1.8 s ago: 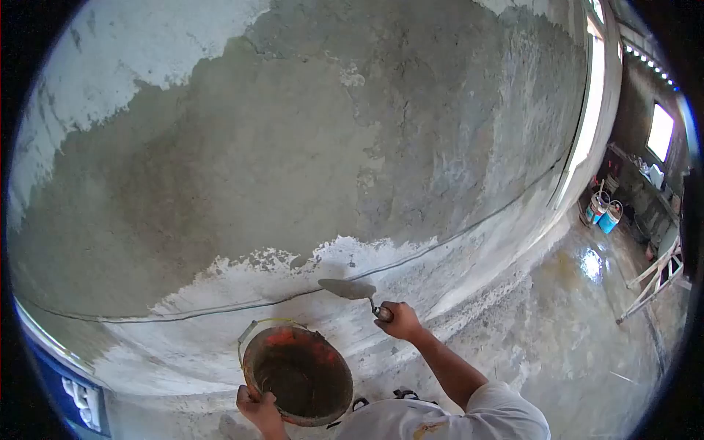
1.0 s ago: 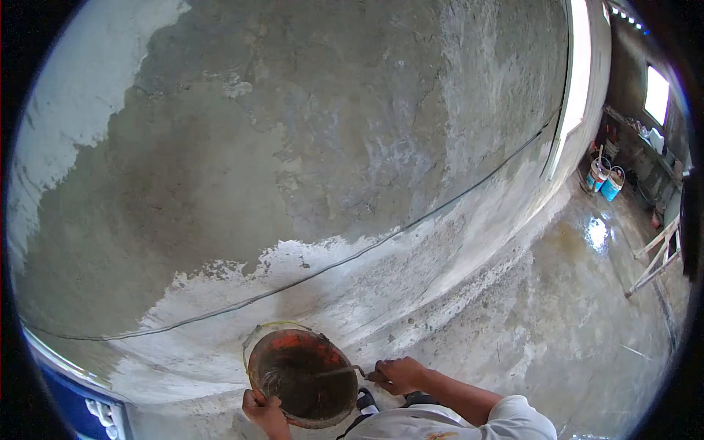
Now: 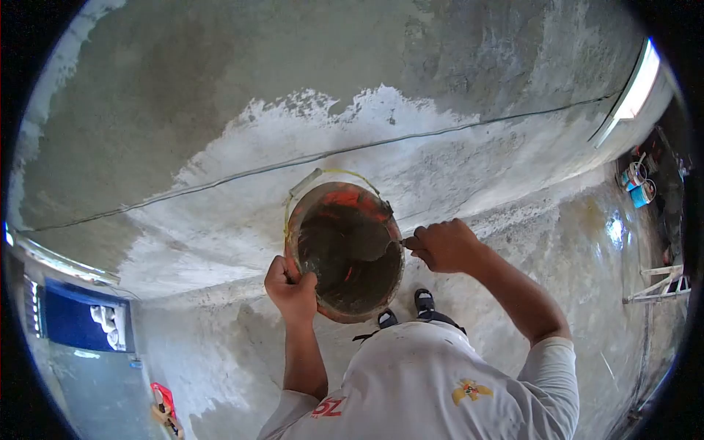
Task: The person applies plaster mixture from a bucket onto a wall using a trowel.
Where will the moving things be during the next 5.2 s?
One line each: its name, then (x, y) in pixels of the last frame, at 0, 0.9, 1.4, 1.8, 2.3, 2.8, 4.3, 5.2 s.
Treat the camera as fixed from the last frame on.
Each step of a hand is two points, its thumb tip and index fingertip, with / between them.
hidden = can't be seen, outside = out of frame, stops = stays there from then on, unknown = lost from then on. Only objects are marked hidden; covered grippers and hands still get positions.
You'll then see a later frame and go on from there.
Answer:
orange plaster bucket with yellow handle: (344, 252) (357, 262) (393, 226) (441, 182) (457, 178) (441, 194) (425, 215) (358, 250)
pointed steel trowel: (385, 242) (376, 270) (426, 216) (483, 176) (484, 110) (474, 112) (486, 82) (401, 228)
left hand: (307, 275)/(293, 283) (331, 270)/(317, 277) (357, 240)/(344, 248) (411, 207)/(399, 210) (428, 202)/(419, 204) (413, 224)/(401, 228) (398, 246)/(387, 254) (323, 275)/(307, 281)
right hand: (416, 252)/(413, 246) (402, 278)/(393, 267) (464, 240)/(462, 220) (514, 194)/(513, 176) (508, 135)/(505, 139) (493, 141)/(496, 140) (513, 106)/(514, 101) (443, 239)/(451, 227)

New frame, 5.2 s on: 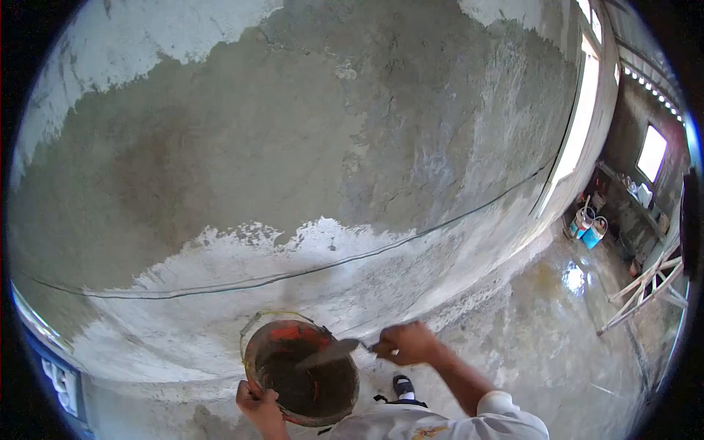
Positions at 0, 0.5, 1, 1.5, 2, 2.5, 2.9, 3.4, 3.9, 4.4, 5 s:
orange plaster bucket with yellow handle: (301, 372) (278, 385) (265, 373) (231, 372) (186, 381) (170, 375) (173, 374) (177, 383) (168, 388) (170, 384) (171, 378)
pointed steel trowel: (341, 350) (303, 388) (295, 374) (267, 378) (227, 393) (196, 382) (180, 369) (173, 370) (170, 385) (173, 376) (171, 381)
left hand: (271, 394)/(257, 398) (249, 400)/(235, 403) (239, 395)/(228, 401) (206, 385)/(196, 388) (169, 393)/(158, 393) (156, 388)/(146, 389) (153, 386)/(143, 384) (151, 384)/(141, 379) (142, 386)/(133, 381) (146, 384)/(136, 379) (149, 375)/(140, 373)
right hand: (381, 356)/(388, 345) (346, 399)/(346, 389) (330, 380)/(333, 371) (304, 394)/(291, 389) (255, 404)/(246, 392) (222, 391)/(213, 380) (205, 383)/(197, 367) (192, 380)/(188, 369) (192, 394)/(191, 388) (197, 376)/(194, 368) (188, 381)/(191, 377)

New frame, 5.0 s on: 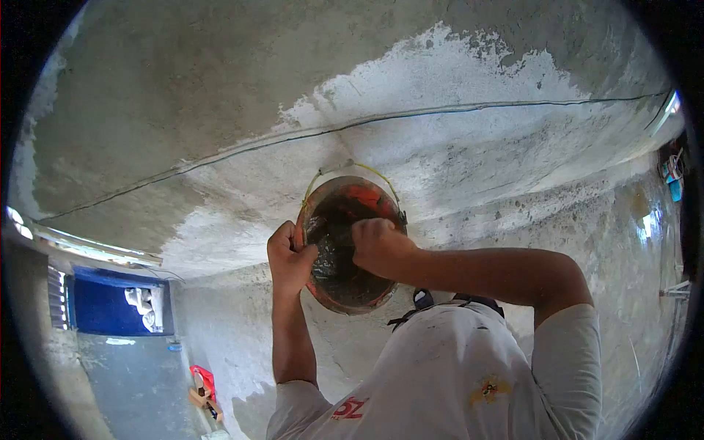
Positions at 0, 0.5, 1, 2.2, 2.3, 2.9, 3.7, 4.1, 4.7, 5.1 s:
orange plaster bucket with yellow handle: (350, 244) (362, 257) (340, 243) (416, 195) (416, 202) (397, 239) (387, 247) (400, 240) (402, 247) (400, 249)
pointed steel trowel: (344, 250) (361, 275) (375, 244) (465, 156) (475, 134) (452, 81) (475, 80) (466, 82) (479, 83) (469, 89)
left hand: (310, 249)/(296, 250) (327, 248)/(315, 250) (301, 264)/(288, 269) (376, 235)/(358, 249) (378, 245)/(361, 254) (357, 271)/(341, 280) (347, 282)/(327, 290) (362, 275)/(341, 283) (365, 280)/(344, 290) (364, 283)/(344, 293)
right hand: (374, 244)/(378, 236) (393, 274)/(393, 262) (419, 264)/(413, 242) (503, 185)/(502, 166) (498, 174)/(498, 160) (468, 118)/(464, 129) (470, 115)/(468, 124) (467, 118)/(466, 130) (477, 116)/(474, 133) (469, 130)/(468, 143)

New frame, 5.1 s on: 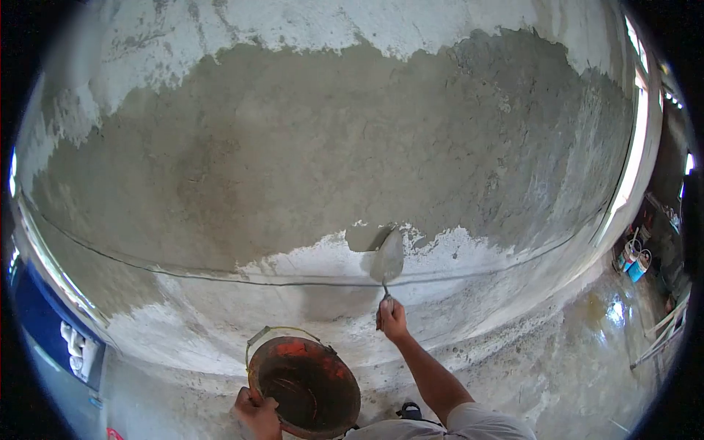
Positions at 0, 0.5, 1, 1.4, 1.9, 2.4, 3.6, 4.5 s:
orange plaster bucket with yellow handle: (304, 387) (294, 391) (286, 389) (295, 386) (304, 379) (308, 375) (318, 368) (301, 354)
pointed steel trowel: (387, 266) (358, 268) (367, 264) (351, 283) (344, 283) (339, 291) (338, 394) (353, 343)
left hand: (273, 405)/(256, 407) (265, 410)/(248, 413) (260, 410)/(243, 412) (268, 405)/(250, 407) (273, 397)/(257, 401) (276, 393)/(263, 397) (283, 368)/(273, 371) (266, 370)/(250, 374)
right hand: (382, 301)/(381, 311) (356, 304)/(358, 311) (360, 301)/(364, 304) (359, 316)/(367, 315) (355, 314)/(364, 311) (355, 321)/(365, 317) (367, 382)/(350, 373) (397, 363)/(392, 345)

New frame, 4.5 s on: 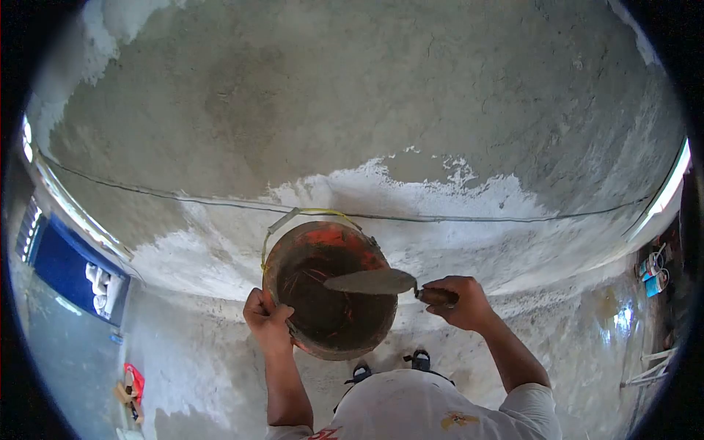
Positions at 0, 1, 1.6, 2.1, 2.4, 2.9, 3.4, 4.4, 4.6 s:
orange plaster bucket with yellow handle: (330, 290) (357, 285) (343, 299) (342, 302) (341, 302) (339, 298) (337, 295) (373, 270) (384, 272)
pointed steel trowel: (387, 283) (430, 177) (417, 179) (429, 183) (465, 204) (376, 292) (353, 297) (430, 262) (468, 234)
left hand: (290, 306)/(272, 310) (315, 303)/(299, 308) (305, 317)/(290, 322) (305, 319)/(287, 324) (305, 318)/(287, 322) (307, 320)/(293, 325) (309, 317)/(296, 323) (329, 295)/(310, 299) (337, 295)/(318, 297)
right hand: (430, 313)/(429, 291) (450, 217)/(456, 209) (433, 222)/(438, 216) (437, 218)/(434, 225) (460, 239)/(455, 243) (413, 286)/(414, 279) (382, 285)/(374, 277) (464, 286)/(469, 267) (469, 269)/(474, 256)

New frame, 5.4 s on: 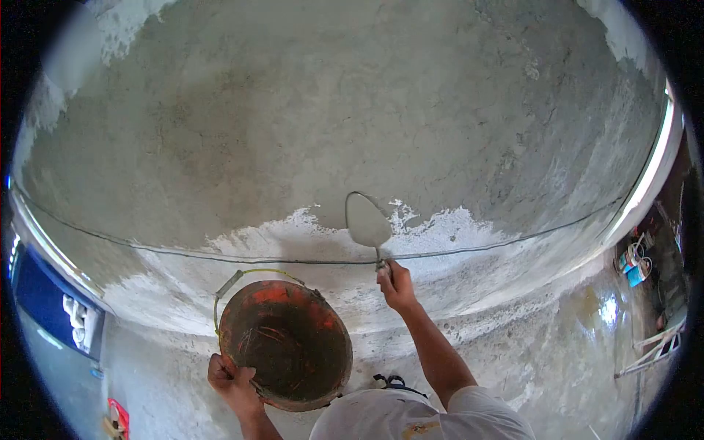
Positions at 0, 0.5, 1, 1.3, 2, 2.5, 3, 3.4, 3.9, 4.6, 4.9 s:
orange plaster bucket with yellow handle: (285, 345) (286, 350) (289, 353) (292, 357) (261, 367) (232, 364) (220, 373) (219, 381) (233, 364) (251, 344) (248, 344)
pointed steel trowel: (371, 231) (392, 231) (409, 246) (360, 240) (311, 261) (272, 359) (244, 380) (241, 399) (280, 359) (354, 243) (326, 248)
left hand: (249, 373)/(230, 376) (248, 375)/(229, 377) (252, 376)/(233, 379) (255, 378)/(236, 381) (232, 387)/(212, 389) (211, 380)/(197, 381) (203, 380)/(191, 381) (200, 382)/(189, 384) (203, 368)/(188, 367) (218, 360)/(204, 363) (218, 362)/(204, 365)
right hand: (381, 268)/(382, 274) (393, 269)/(388, 279) (407, 283)/(399, 295) (366, 274)/(370, 282) (328, 294)/(339, 295) (310, 363)/(310, 351) (277, 380)/(263, 366) (261, 399)/(252, 384) (315, 384)/(319, 371) (358, 290)/(358, 290) (338, 282)/(340, 291)

